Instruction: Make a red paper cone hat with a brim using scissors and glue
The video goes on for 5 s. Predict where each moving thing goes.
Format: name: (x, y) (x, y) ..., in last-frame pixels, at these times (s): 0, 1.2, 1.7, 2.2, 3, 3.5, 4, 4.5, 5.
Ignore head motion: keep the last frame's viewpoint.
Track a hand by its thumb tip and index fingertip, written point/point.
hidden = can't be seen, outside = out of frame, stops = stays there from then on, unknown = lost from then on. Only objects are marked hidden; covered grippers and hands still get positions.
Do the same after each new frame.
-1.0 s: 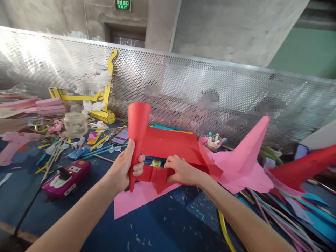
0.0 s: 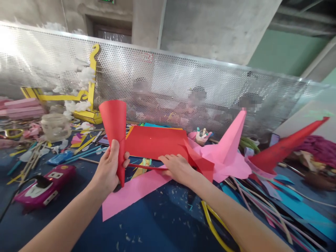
red paper cone: (116, 133) (141, 132) (149, 140) (149, 136) (155, 135) (173, 153) (178, 162) (173, 157) (153, 135)
bunch of red paper strips: (155, 167) (157, 164) (179, 175) stops
left hand: (119, 138)/(120, 150) (137, 157)/(135, 160) (143, 149)/(151, 162) (155, 150)/(159, 158) (164, 163)/(163, 166) (153, 169)/(153, 160) (157, 183)/(157, 171) (151, 175)/(151, 165) (152, 169)/(148, 174)
right hand: (162, 171)/(160, 163) (162, 171)/(157, 166) (150, 171)/(154, 160) (156, 172)/(155, 165) (164, 176)/(154, 182) (242, 168)/(222, 159) (204, 166)/(201, 165) (201, 154)/(197, 156) (224, 222)/(217, 205)

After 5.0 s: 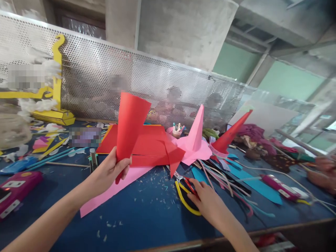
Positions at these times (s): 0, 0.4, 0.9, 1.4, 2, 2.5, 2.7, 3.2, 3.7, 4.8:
red paper cone: (129, 127) (121, 128) (119, 128) (118, 132) (127, 138) (137, 138) (140, 144) (141, 145) (129, 142) (112, 128)
yellow-handled scissors: (182, 190) (184, 205) (167, 179) (178, 170) (182, 167) (184, 177) stops
red-handled scissors: (189, 185) (194, 200) (175, 175) (186, 168) (193, 173) (195, 178) stops
left hand: (129, 157)/(127, 163) (123, 155)/(124, 159) (122, 154)/(122, 159) (121, 155)/(121, 161) (129, 159)/(129, 167) (143, 156)/(141, 162) (144, 155)/(143, 161) (140, 154)/(143, 163) (130, 144)/(134, 145) (126, 136)/(129, 144)
right hand: (192, 192)/(187, 181) (196, 207)/(187, 197) (178, 181)/(172, 179) (190, 173)/(184, 166) (171, 175)/(167, 179) (145, 163)/(145, 166) (149, 154)/(149, 159) (140, 152)/(139, 153) (148, 151)/(146, 153) (138, 166)/(134, 178)

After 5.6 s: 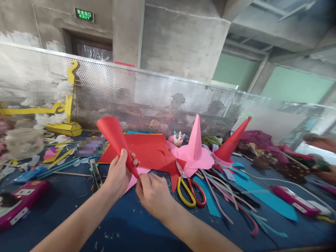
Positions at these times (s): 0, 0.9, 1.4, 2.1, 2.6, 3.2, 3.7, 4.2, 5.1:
red paper cone: (117, 141) (124, 139) (142, 140) (152, 151) (150, 155) (149, 157) (116, 136) (94, 133) (94, 135)
left hand: (130, 147)/(129, 155) (133, 150)/(135, 156) (137, 171)/(138, 170) (135, 173)/(135, 163) (134, 173)/(134, 163) (135, 174)/(136, 166) (120, 154)/(120, 162) (104, 147)/(103, 153) (105, 145)/(102, 152)
right hand: (141, 179)/(141, 186) (135, 179)/(138, 189) (145, 161)/(147, 150) (174, 153)/(168, 140) (166, 145)/(162, 148) (162, 142)/(163, 149) (160, 151)/(155, 150) (152, 167)/(146, 157) (167, 146)/(169, 145)

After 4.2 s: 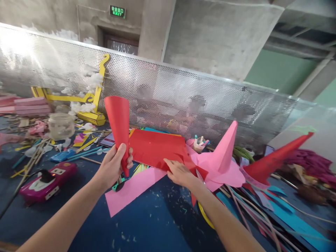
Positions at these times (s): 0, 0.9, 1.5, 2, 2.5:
triangular red paper offcut: (196, 173) (189, 175) (188, 157) (202, 181) (206, 171)
right hand: (170, 172)/(164, 159) (186, 151)/(188, 150) (198, 138)/(196, 135) (182, 147)/(185, 147) (180, 145)/(183, 146)

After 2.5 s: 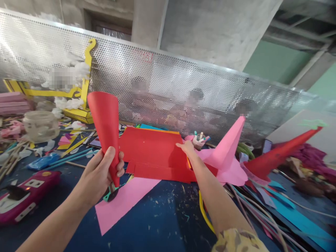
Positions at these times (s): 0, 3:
red paper cone: (107, 128) (140, 152)
large red paper sheet: (152, 148) (135, 224)
left hand: (121, 147)/(117, 154) (132, 173)/(126, 178)
right hand: (180, 142)/(183, 143) (199, 200)/(191, 187)

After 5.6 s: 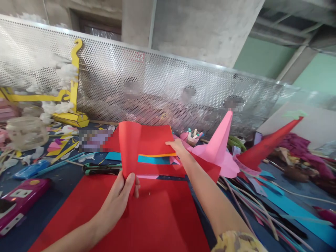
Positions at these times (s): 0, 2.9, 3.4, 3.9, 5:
red paper cone: (129, 149) (178, 166) (170, 162) (147, 152) (163, 159)
stack of colored paper sheets: (150, 141) hidden hidden (140, 127) (140, 127)
left hand: (134, 174)/(136, 183) (157, 211)/(156, 198) (154, 199)/(154, 198) (143, 181)/(145, 188) (150, 198)/(151, 198)

